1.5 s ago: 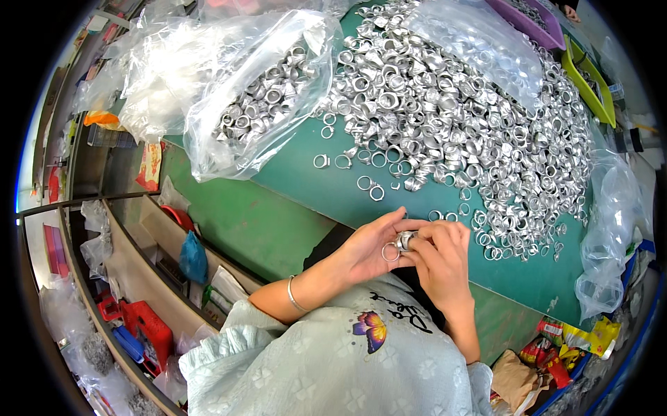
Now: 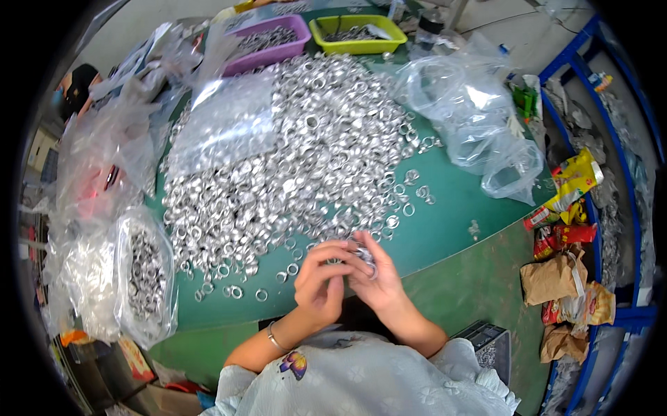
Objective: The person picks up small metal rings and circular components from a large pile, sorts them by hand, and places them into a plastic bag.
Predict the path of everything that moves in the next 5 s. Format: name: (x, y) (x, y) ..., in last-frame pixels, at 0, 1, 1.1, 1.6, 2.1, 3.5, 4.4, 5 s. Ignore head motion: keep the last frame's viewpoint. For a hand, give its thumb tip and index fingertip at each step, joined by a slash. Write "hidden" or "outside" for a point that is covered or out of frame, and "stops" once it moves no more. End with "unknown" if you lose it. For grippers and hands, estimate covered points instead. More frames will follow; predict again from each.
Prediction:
clear plastic bag: (224, 125) (224, 121) (221, 120) (261, 105) (198, 183) (267, 237) (307, 194) (342, 181)
handful of silver rings: (363, 258) (438, 239) (433, 235) (392, 154) (342, 203) hidden hidden (340, 203)
left hand: (341, 271)/(352, 266) (261, 163)/(258, 136) (247, 152)/(247, 143) (146, 115)/(156, 108) (142, 124)/(148, 118) (171, 167)/(189, 155) (211, 211)/(213, 204) (313, 226)/(318, 219)
right hand: (371, 234)/(359, 235) (436, 224)/(431, 221) (429, 218)/(422, 216) (376, 161)/(370, 117) (325, 210)/(309, 202) (341, 245)/(333, 242) (298, 236)/(306, 237) (342, 177)/(313, 174)

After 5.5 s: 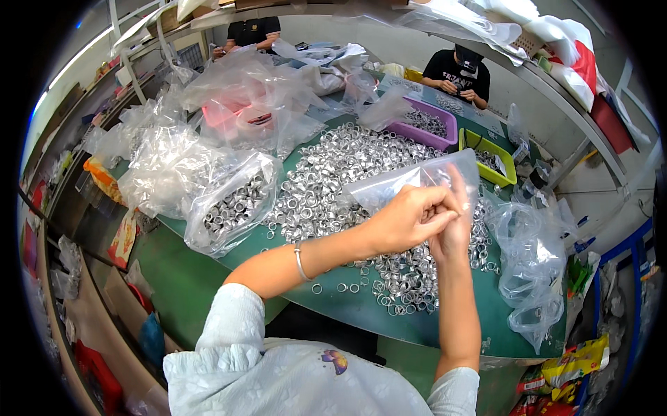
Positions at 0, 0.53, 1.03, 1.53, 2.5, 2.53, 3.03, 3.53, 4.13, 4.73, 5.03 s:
clear plastic bag: (417, 183) (406, 148) (423, 134) (423, 144) (437, 179) (431, 172) (417, 185) (390, 172) (324, 102) (316, 146) (306, 149)
handful of silver rings: (426, 212) (419, 180) (435, 229) hidden hidden hidden hidden hidden hidden hidden hidden
left hand: (452, 214)/(453, 207) (420, 112)/(422, 113) (400, 113)/(401, 113) (430, 199)/(434, 198) (418, 173)/(418, 154) (411, 176)/(413, 159) (373, 154)/(379, 157) (346, 134)/(357, 139) (297, 88)/(299, 92) (301, 146)/(299, 117) (310, 197)/(314, 176)
right hand: (448, 185)/(447, 165) (415, 162)/(413, 165) (432, 197)/(423, 205) (430, 169)/(410, 150) (464, 188)/(461, 187) (470, 186)/(465, 184) (467, 198)/(455, 188) (435, 172)/(428, 170) (366, 101)/(357, 98) (346, 142)/(355, 134) (381, 235)/(381, 229)

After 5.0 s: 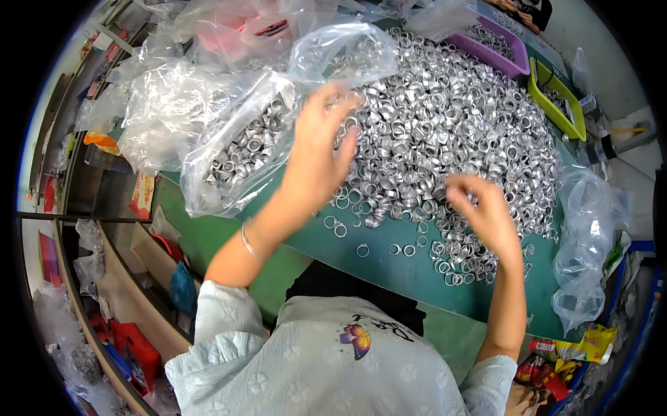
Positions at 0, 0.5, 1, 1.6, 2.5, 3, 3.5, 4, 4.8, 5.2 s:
handful of silver rings: hidden hidden (419, 245) (430, 206) (451, 207) (475, 219) (470, 208) (464, 198) (465, 230) (462, 233)
small bunch of silver rings: hidden hidden hidden hidden hidden hidden (386, 182) (374, 189) (383, 190) (373, 241)
left hand: (351, 134)/(357, 103) (366, 235)/(367, 220) (360, 238)/(367, 220) (379, 198)/(391, 181) (405, 190)/(409, 175) (400, 196)/(406, 179) (396, 198)/(394, 191) (393, 190)/(397, 185) (401, 181)/(415, 169) (392, 217)/(399, 230)
right hand: (449, 189)/(448, 180) (411, 261)/(414, 240) (410, 254)/(412, 240) (424, 206)/(428, 196) (443, 198)/(453, 188) (480, 215)/(481, 201) (424, 175)/(430, 164) (447, 199)/(466, 204) (460, 208)/(449, 211) (404, 202)/(412, 194)

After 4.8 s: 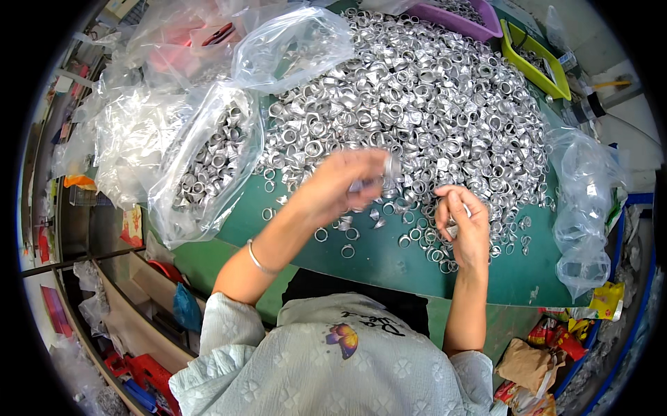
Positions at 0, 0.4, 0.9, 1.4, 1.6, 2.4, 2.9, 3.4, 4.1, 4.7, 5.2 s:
handful of silver rings: (456, 216) (453, 220) (449, 225) (442, 224) (455, 225) (358, 249) (198, 171) hidden hidden hidden hidden
small bunch of silver rings: (360, 187) (358, 241) (371, 219) (383, 197) (387, 188) hidden hidden hidden hidden hidden hidden
left hand: (378, 174)/(393, 158) (375, 213)/(385, 225) (377, 210)/(382, 197) (383, 200)/(387, 193) (400, 194)/(399, 191) (352, 222)/(379, 210) (178, 164)/(181, 156) (214, 147)/(183, 140) (359, 212)/(362, 203) (361, 223)/(369, 198) (356, 197)/(365, 173)
right hand: (448, 193)/(436, 198) (387, 192)/(395, 183) (445, 210)/(439, 207) (446, 211)/(438, 212) (470, 211)/(458, 203) (333, 247)/(343, 227) (370, 207)/(373, 193) (393, 218)/(392, 209) (383, 211)/(383, 203) (390, 210)/(397, 184) (419, 211)/(424, 202)

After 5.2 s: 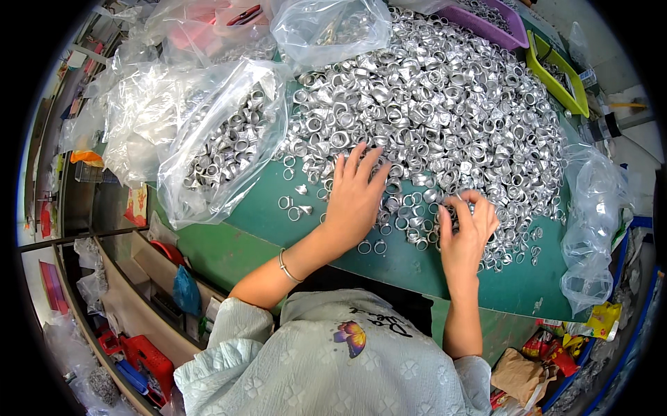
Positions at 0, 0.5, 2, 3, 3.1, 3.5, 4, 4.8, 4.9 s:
left hand: (377, 192)/(389, 169) (366, 237)/(386, 228) (396, 261)/(412, 248) (412, 237)/(438, 221) (398, 239)/(422, 225) (418, 209)/(437, 195) (409, 214)/(431, 204) (410, 209)/(441, 198) (403, 218)/(432, 209)
right hand: (439, 212)/(445, 204) (433, 193)/(437, 190) (423, 223)/(399, 226) (426, 251)/(426, 234) (432, 254)/(430, 240) (442, 230)/(445, 216) (458, 210)/(462, 189) (468, 203)/(473, 205) (478, 207)/(480, 208)

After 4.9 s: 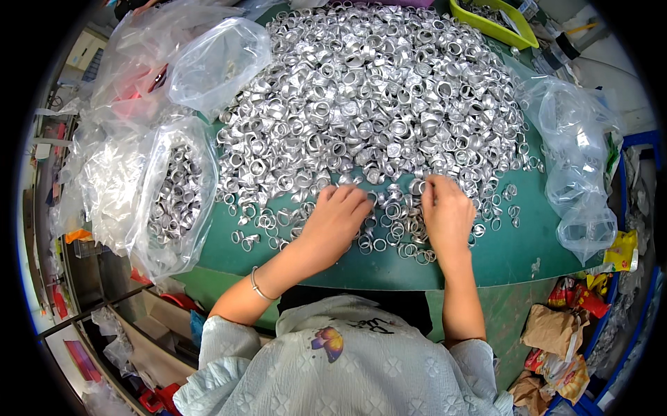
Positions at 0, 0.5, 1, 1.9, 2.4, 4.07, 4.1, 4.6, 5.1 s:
handful of silver rings: (427, 187) (456, 196) (443, 224) (419, 268) (476, 222) (482, 240) (481, 240) (478, 247) (487, 266)
silver signet ring: hidden hidden hidden hidden hidden (376, 207) (374, 205) (353, 203) hidden
left hand: (347, 220)/(374, 203) (365, 199)/(390, 178) (352, 206)/(363, 191) (394, 198)/(411, 183) (434, 207)/(458, 187) (363, 216)/(374, 197) (360, 214)/(369, 198) (349, 216)/(351, 208) (380, 223)/(395, 208)
right hand: (426, 186)/(430, 185) (455, 176)/(447, 174) (390, 185)/(400, 185) (399, 268)/(402, 266) (470, 216)/(473, 202) (470, 227)/(473, 223) (470, 227)/(473, 222) (464, 234)/(466, 224) (484, 235)/(481, 258)

